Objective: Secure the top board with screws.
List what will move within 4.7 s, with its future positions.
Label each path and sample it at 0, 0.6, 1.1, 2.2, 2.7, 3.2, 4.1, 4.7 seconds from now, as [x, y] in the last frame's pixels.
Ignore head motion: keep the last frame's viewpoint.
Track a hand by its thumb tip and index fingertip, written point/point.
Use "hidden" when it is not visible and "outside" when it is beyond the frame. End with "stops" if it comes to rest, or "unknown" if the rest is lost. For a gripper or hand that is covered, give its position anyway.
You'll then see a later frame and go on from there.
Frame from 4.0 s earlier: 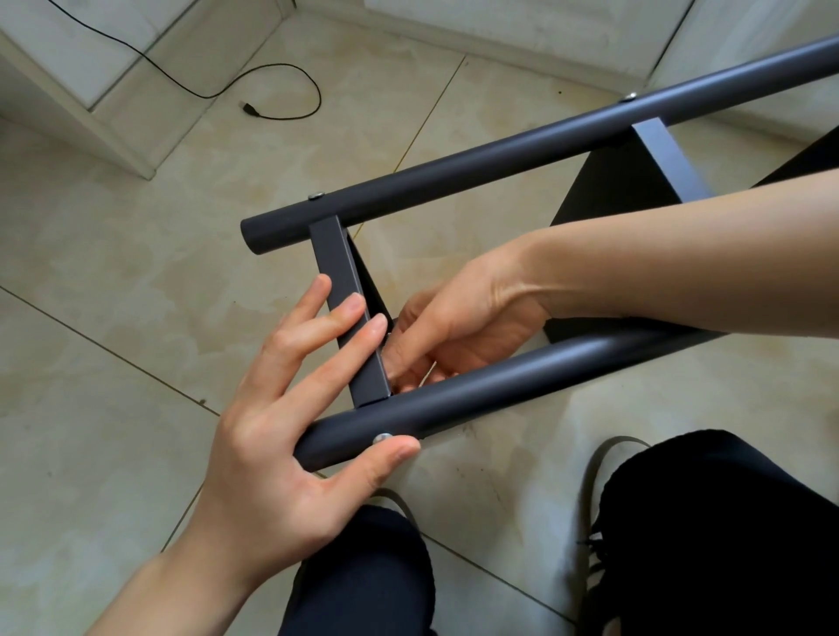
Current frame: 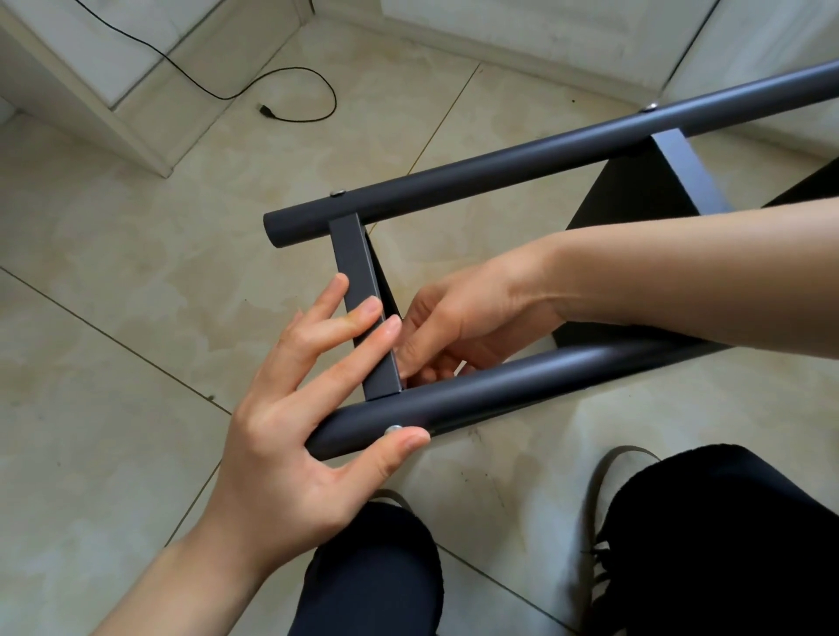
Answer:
black three-tier shelf rack: [623, 236] [674, 254] [698, 251] hidden hidden hidden hidden hidden
left hand: [416, 411]/[383, 315] [427, 431]/[323, 308] [446, 406]/[384, 347] unknown
right hand: [399, 379]/[420, 390] [459, 414]/[444, 402] [464, 390]/[432, 366] unknown

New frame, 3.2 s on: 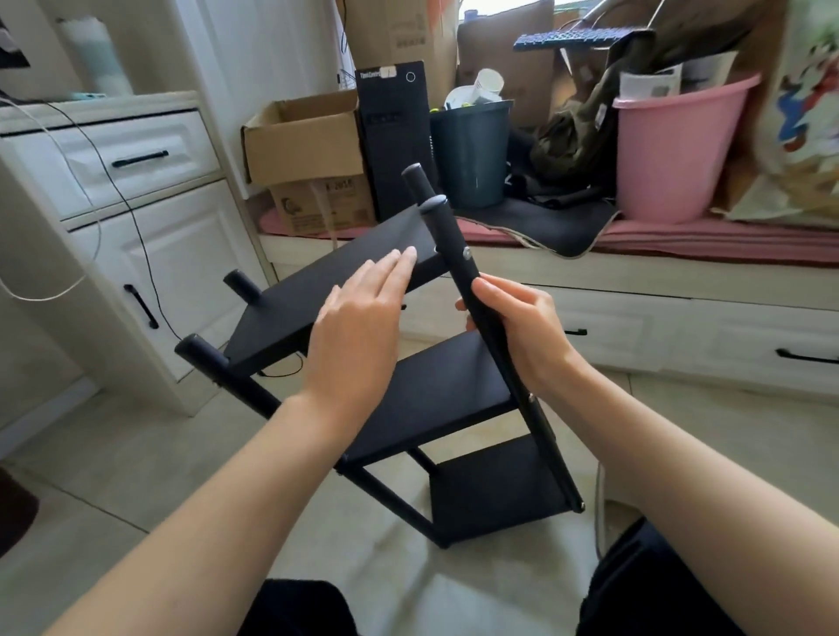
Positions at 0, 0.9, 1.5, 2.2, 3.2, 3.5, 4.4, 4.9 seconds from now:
black three-tier shelf rack: [426, 393] [437, 376] [483, 383] [503, 391] [506, 397] [501, 397] [498, 374] [500, 379]
left hand: [381, 308]/[404, 240] [398, 435]/[447, 369] [436, 429]/[480, 373] [454, 437]/[497, 377] [448, 410]/[449, 410] [405, 377]/[396, 358] [446, 392]/[446, 375] [486, 411]/[485, 391]
right hand: [474, 283]/[461, 279] [510, 283]/[494, 285] [606, 300]/[578, 303] [644, 311]/[616, 311] [614, 374]/[615, 374] [616, 375]/[610, 371] [611, 331]/[635, 315] [534, 406]/[541, 399]

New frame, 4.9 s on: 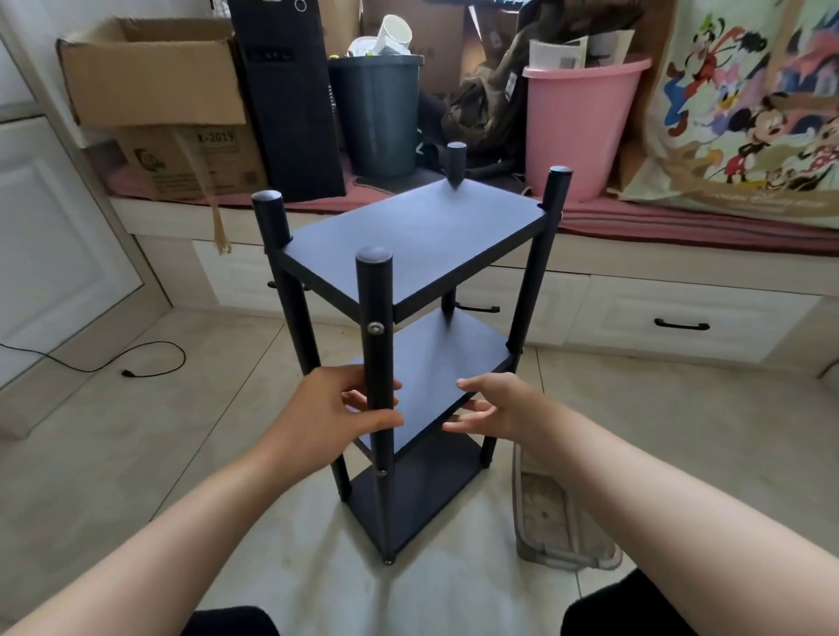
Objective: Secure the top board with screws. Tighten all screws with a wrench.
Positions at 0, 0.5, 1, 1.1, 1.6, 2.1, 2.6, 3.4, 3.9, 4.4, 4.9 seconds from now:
black three-tier shelf rack: [417, 374] [449, 378] [465, 376] [466, 376] [464, 380] [472, 378] [476, 373] [468, 375] [442, 365] [386, 374] [374, 390]
translucent gray plastic bin: [561, 511] [561, 511] [561, 511] [573, 492] [553, 557] [544, 540] stops
small silver wrench: hidden hidden hidden hidden hidden hidden hidden hidden [545, 448] [484, 353] [445, 321]
left hand: [401, 413]/[399, 389] [504, 422]/[507, 399] [506, 426]/[506, 407] [506, 425]/[506, 406] [504, 428]/[502, 408] [508, 434]/[506, 422] [508, 439]/[509, 429] [500, 449]/[492, 422] [443, 403]/[440, 374] [399, 372]/[398, 348] [400, 374]/[405, 347]
right hand: [453, 396]/[460, 387] [506, 404]/[515, 393] [531, 531]/[541, 537] [523, 545]/[534, 550] [512, 607]/[524, 621] [533, 607]/[526, 592] [523, 611]/[515, 594] [527, 529]/[520, 528] [564, 440]/[558, 441] [500, 354]/[491, 355] [449, 313]/[435, 320]

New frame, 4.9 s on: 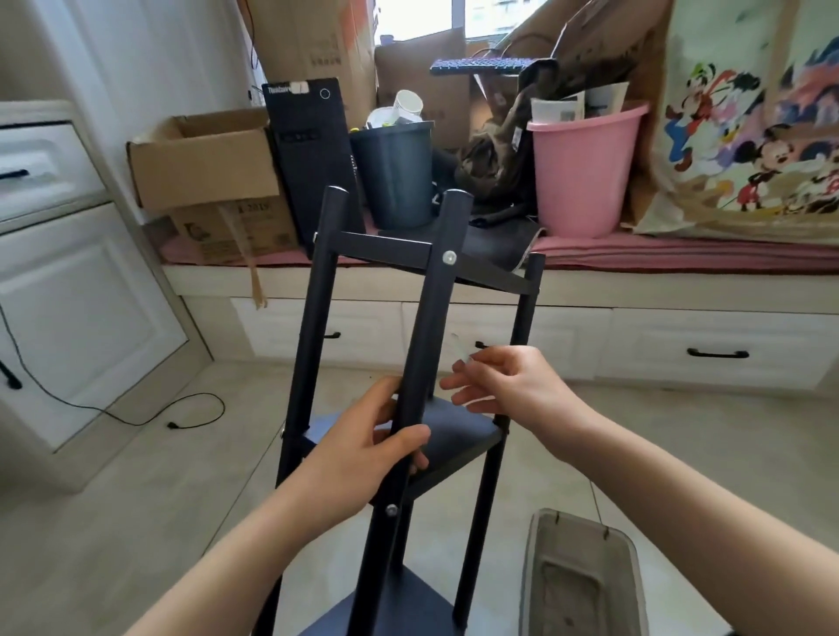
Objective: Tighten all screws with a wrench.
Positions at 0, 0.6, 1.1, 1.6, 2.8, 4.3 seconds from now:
black three-tier shelf rack: [400, 439] [404, 426] [418, 418] [409, 423] [398, 428] [390, 430]
small silver wrench: [464, 368] [436, 305] [428, 285] [408, 280] [394, 272] [391, 269]
left hand: [424, 423]/[427, 397] [396, 353]/[404, 367] [392, 337]/[400, 354] [371, 339]/[370, 334] [361, 348]/[362, 345] [351, 346]/[357, 345]
right hand: [468, 361]/[455, 368] [441, 318]/[419, 325] [434, 297]/[413, 305] [413, 298]/[395, 302] [386, 282]/[378, 279] [385, 281]/[372, 286]

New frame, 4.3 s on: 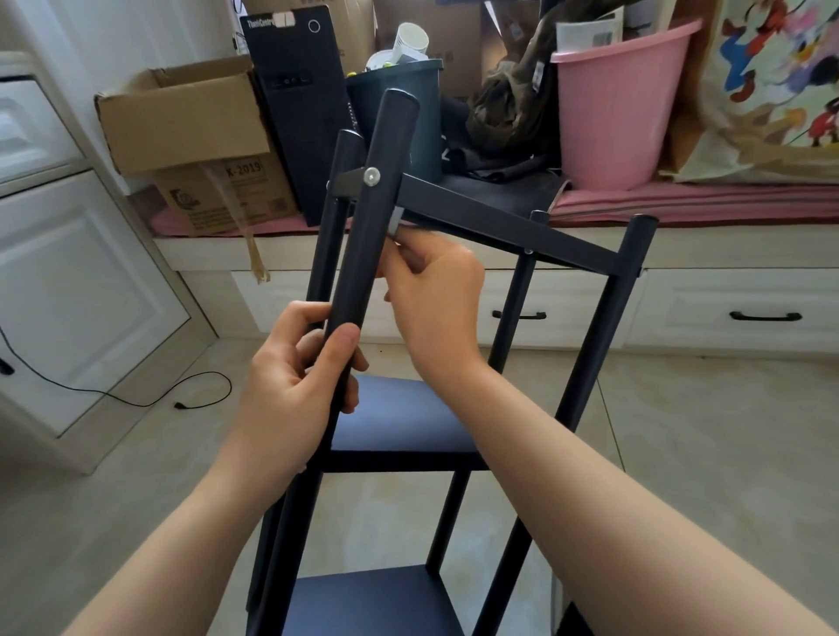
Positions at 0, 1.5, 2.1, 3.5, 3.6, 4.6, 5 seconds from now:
black three-tier shelf rack: [400, 426] [376, 428] [376, 428] [373, 429] [373, 432] [391, 403] [398, 407]
small silver wrench: [395, 223] [373, 234] [360, 231] [539, 265] [562, 295] [515, 268] [494, 255]
left hand: [347, 323]/[354, 320] [305, 327]/[311, 328] [307, 336]/[313, 333] [270, 329]/[286, 310] [267, 330]/[281, 310] [275, 344]/[260, 326] [273, 344]/[261, 330]
right hand: [388, 239]/[371, 246] [374, 255]/[358, 277] [357, 242]/[343, 254] [531, 285]/[522, 290] [549, 307]/[544, 313] [500, 296]/[488, 299] [477, 287]/[465, 291]

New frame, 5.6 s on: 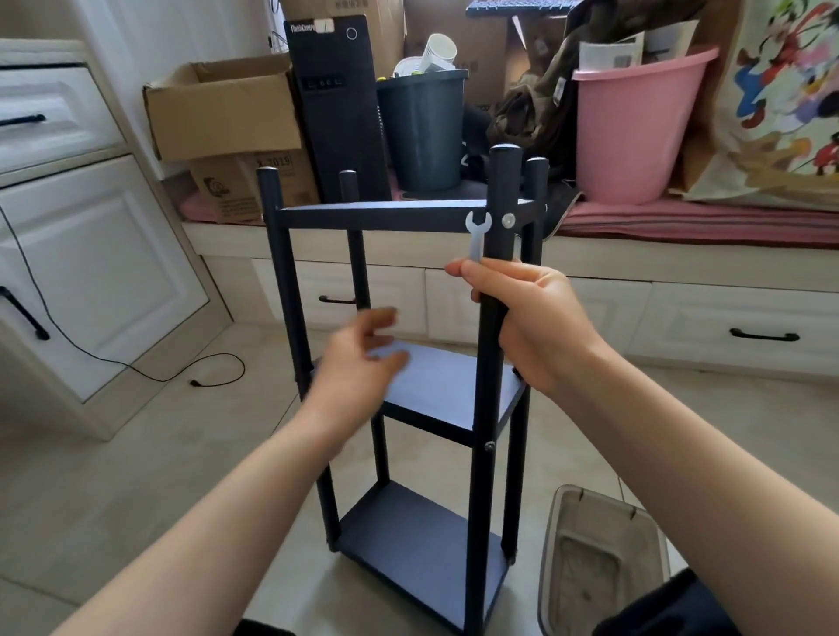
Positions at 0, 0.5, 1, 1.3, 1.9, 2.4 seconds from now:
black three-tier shelf rack: [422, 391] [423, 388] [429, 394] [427, 402] [430, 407] [432, 408]
small silver wrench: [476, 240] [449, 236] [453, 237] [446, 255] [444, 228] [442, 229]
left hand: [404, 348]/[396, 304] [467, 348]/[469, 365] [398, 323]/[413, 356] [385, 306]/[408, 334] [391, 307]/[409, 335] [388, 309]/[409, 342]
right hand: [460, 271]/[448, 273] [437, 264]/[423, 267] [445, 266]/[429, 269] [445, 278]/[431, 288] [450, 243]/[437, 267] [447, 244]/[435, 267]

